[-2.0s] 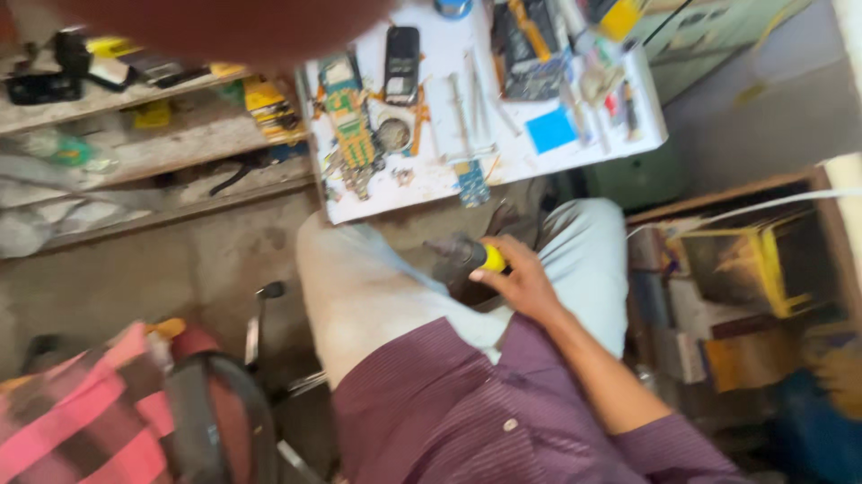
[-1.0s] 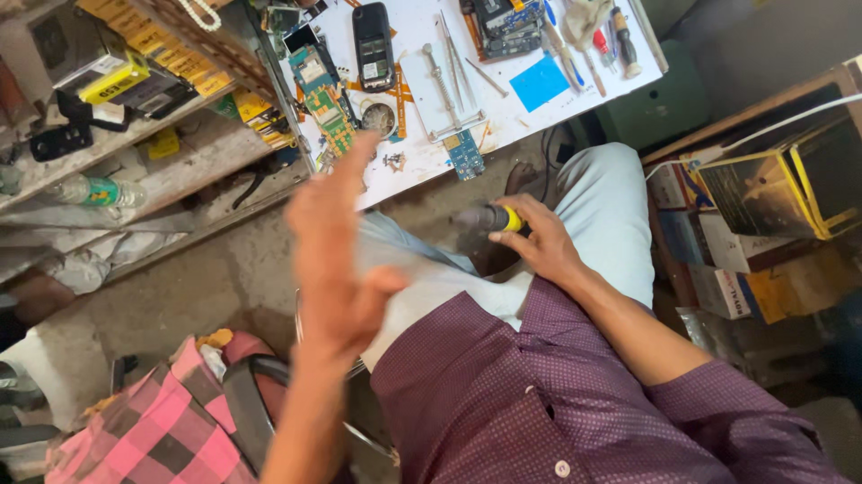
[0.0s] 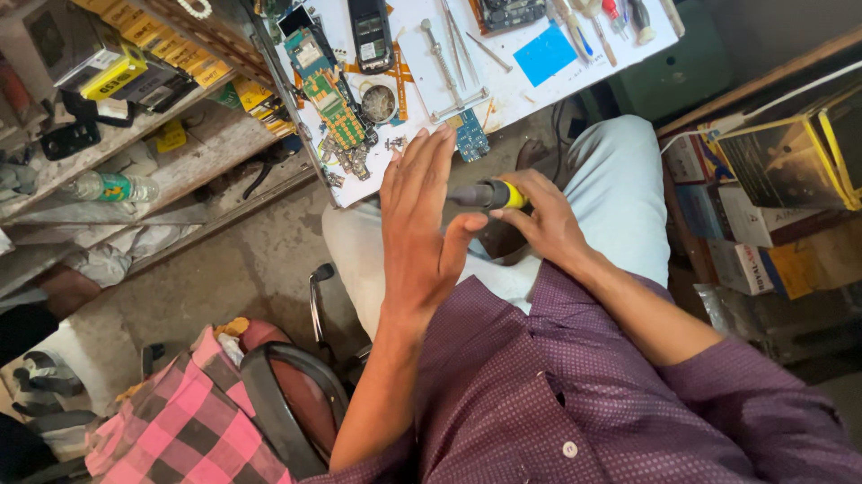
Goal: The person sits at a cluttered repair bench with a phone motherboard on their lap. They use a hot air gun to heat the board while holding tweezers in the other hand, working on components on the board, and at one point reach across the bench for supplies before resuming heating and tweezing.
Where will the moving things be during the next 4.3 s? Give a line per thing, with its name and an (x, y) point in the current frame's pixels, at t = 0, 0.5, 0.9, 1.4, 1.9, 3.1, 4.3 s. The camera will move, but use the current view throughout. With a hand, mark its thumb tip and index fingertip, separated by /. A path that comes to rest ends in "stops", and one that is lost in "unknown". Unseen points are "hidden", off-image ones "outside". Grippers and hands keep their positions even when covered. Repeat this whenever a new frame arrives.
black and yellow hot air gun: (506, 195) (502, 203) (507, 204) (496, 211) (498, 209) (479, 204) (492, 207)
left hand: (488, 216)/(445, 135) (468, 207)/(438, 131) (457, 195)/(427, 126) (449, 190)/(421, 127) (462, 190)/(434, 126) (455, 180)/(425, 114) (489, 189)/(459, 121)
right hand: (497, 221)/(496, 186) (493, 224)/(492, 189) (490, 226)/(499, 193) (489, 230)/(482, 188) (488, 229)/(486, 194) (470, 226)/(473, 197) (479, 223)/(476, 192)

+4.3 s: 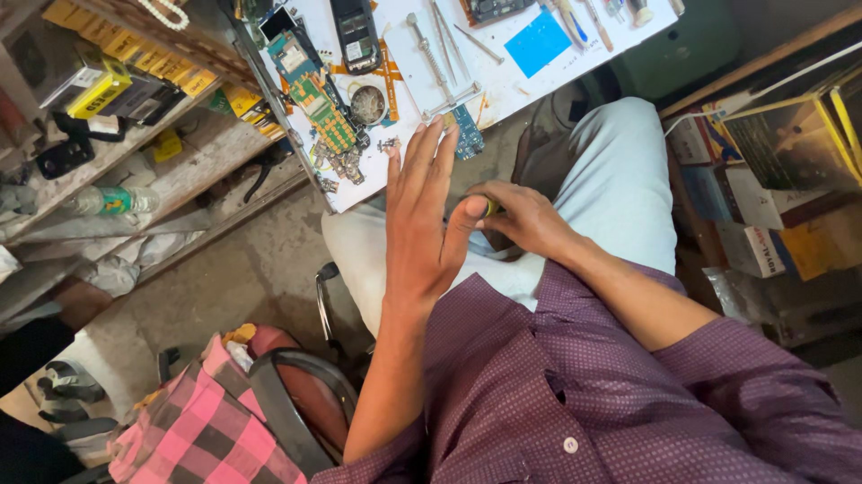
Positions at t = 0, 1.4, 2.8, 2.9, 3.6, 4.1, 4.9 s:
left hand: (482, 198)/(449, 128) (489, 172)/(446, 106) (495, 177)/(471, 121) (499, 175)/(476, 120) (476, 153)/(461, 109) (466, 161)/(459, 123) (457, 157)/(455, 125)
right hand: (478, 223)/(473, 192) (484, 217)/(493, 190) (483, 221)/(478, 186) (482, 220)/(479, 186) (480, 220)/(495, 183) (481, 219)/(495, 182) (485, 214)/(480, 179)

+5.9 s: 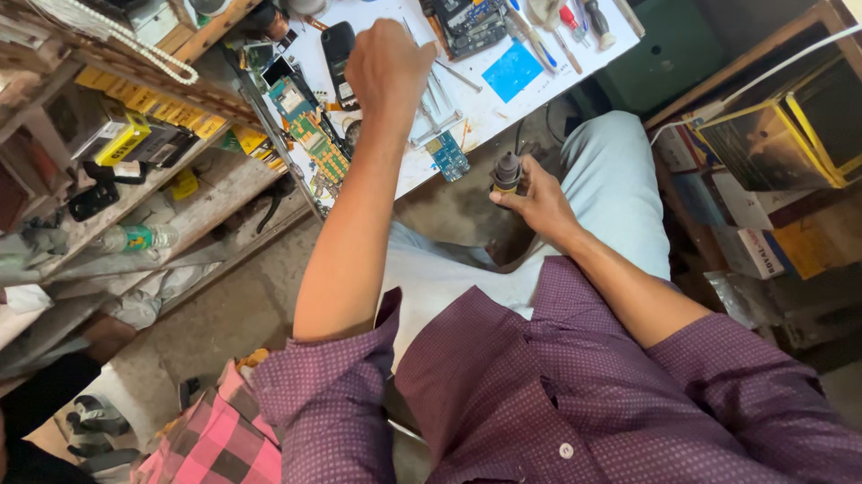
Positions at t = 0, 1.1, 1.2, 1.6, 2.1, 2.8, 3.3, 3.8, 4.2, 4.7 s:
black and yellow hot air gun: (508, 180) (504, 178) (505, 173) (505, 168) (496, 182) (484, 188) (480, 189) (479, 190) (482, 187) (484, 185)
metal tweezers: (432, 87) (475, 297) (483, 306) (455, 258) (449, 246) stops
left hand: (432, 47)/(406, 54) (461, 279)/(464, 273) (480, 300)/(478, 286) (463, 264)/(458, 250) (451, 249)/(445, 237) (444, 247)/(438, 235) stops
right hand: (493, 197)/(503, 175) (492, 194)/(502, 169) (494, 187)/(504, 162) (484, 174)/(491, 165) (480, 195)/(492, 179) (470, 203)/(477, 190) stops

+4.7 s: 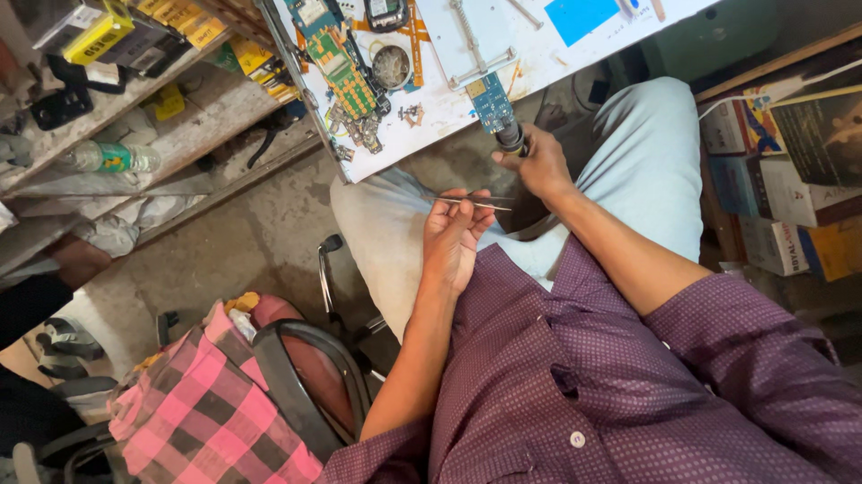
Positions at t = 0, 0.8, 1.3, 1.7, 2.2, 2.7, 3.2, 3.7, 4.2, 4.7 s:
black and yellow hot air gun: (513, 142) (512, 146) (513, 142) (564, 133) (612, 118) (630, 76) (677, 103) (725, 108) (727, 47) (622, 29)
metal tweezers: (469, 202) (470, 201) (469, 201) (464, 210) (555, 156) (585, 118) (620, 126) (492, 254) (427, 319) (430, 308)
left hand: (464, 204)/(462, 194) (466, 204)/(463, 194) (465, 205)/(463, 195) (460, 203)/(465, 194) (593, 164)/(571, 129) (643, 111)/(613, 82) (692, 136)/(687, 144) (479, 219)/(510, 234) (432, 319)/(430, 312) (423, 320)/(430, 300)
right hand: (495, 159)/(504, 145) (496, 159)/(504, 145) (495, 158)/(503, 144) (539, 143)/(565, 126) (594, 132)/(617, 112) (694, 157)/(686, 143) (696, 231)/(779, 114) outside/(826, 93) (801, 55)/(779, 6) (634, 31)/(646, 7)

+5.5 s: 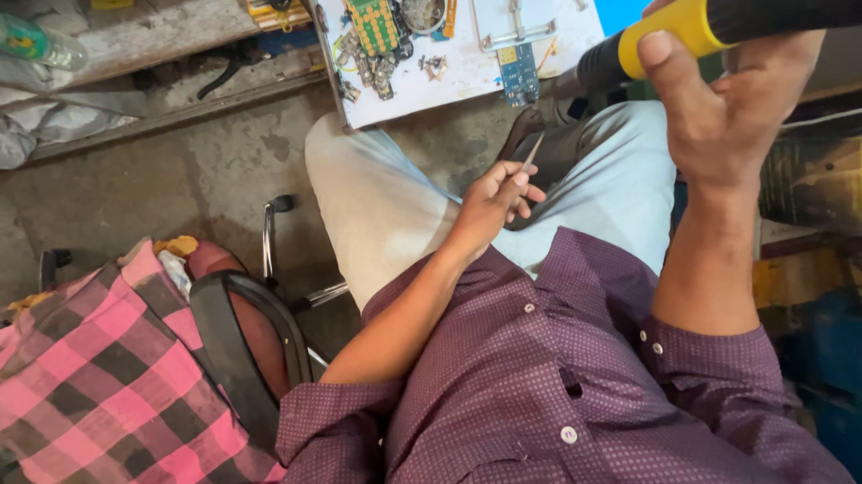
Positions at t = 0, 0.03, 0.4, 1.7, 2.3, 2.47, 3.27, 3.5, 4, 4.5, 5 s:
black and yellow hot air gun: (660, 35) (661, 35) (651, 30) (616, 27) (613, 29) (615, 31) (610, 42) (607, 47) (604, 47) (598, 53) (595, 46)
metal tweezers: (525, 168) (525, 167) (525, 161) (520, 168) (504, 169) (512, 165) (524, 178) (527, 176) (517, 169) stops
left hand: (523, 175)/(534, 171) (521, 174)/(533, 170) (521, 171)/(531, 166) (522, 167)/(524, 162) (508, 162)/(509, 163) (515, 165)/(515, 164) (529, 168)/(527, 164) (530, 164)/(531, 162) (519, 157)/(519, 159) (520, 160)/(520, 166) (516, 159)/(516, 165)
right hand: (655, 61)/(726, 6) (654, 59)/(727, 3) (646, 51)/outside (621, 33)/outside (600, 44)/(634, 7) (589, 38)/outside (594, 56)/outside (590, 62)/outside (582, 63)/outside (579, 68)/(614, 20) (571, 62)/(609, 10)

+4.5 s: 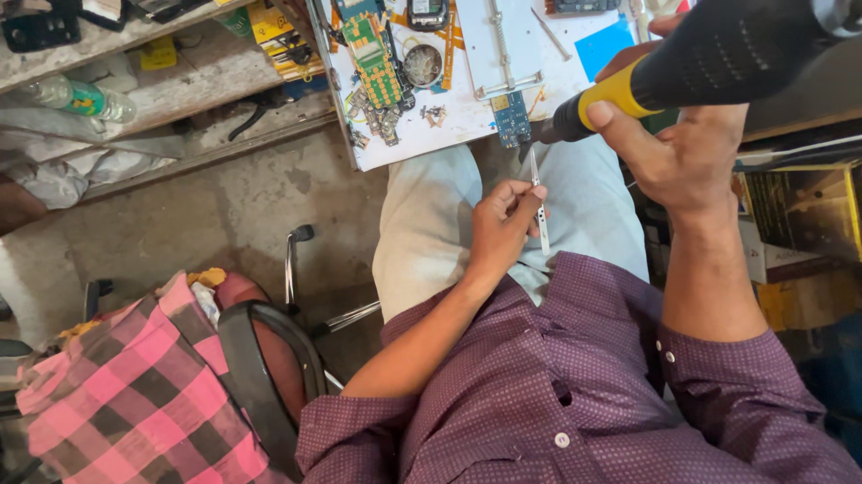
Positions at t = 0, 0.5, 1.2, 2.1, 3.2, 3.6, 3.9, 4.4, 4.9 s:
black and yellow hot air gun: (614, 95) (611, 89) (594, 88) (577, 87) (573, 86) (576, 91) (577, 88) (581, 84) (581, 82)
right hand: (597, 109)/(629, 66) (589, 104)/(623, 56) (573, 100)/(602, 57) (559, 110)/(600, 43) (554, 110)/(578, 73) (559, 109)/(582, 75) (566, 109)/(585, 72) (570, 105)/(586, 75) (568, 102)/(585, 75)

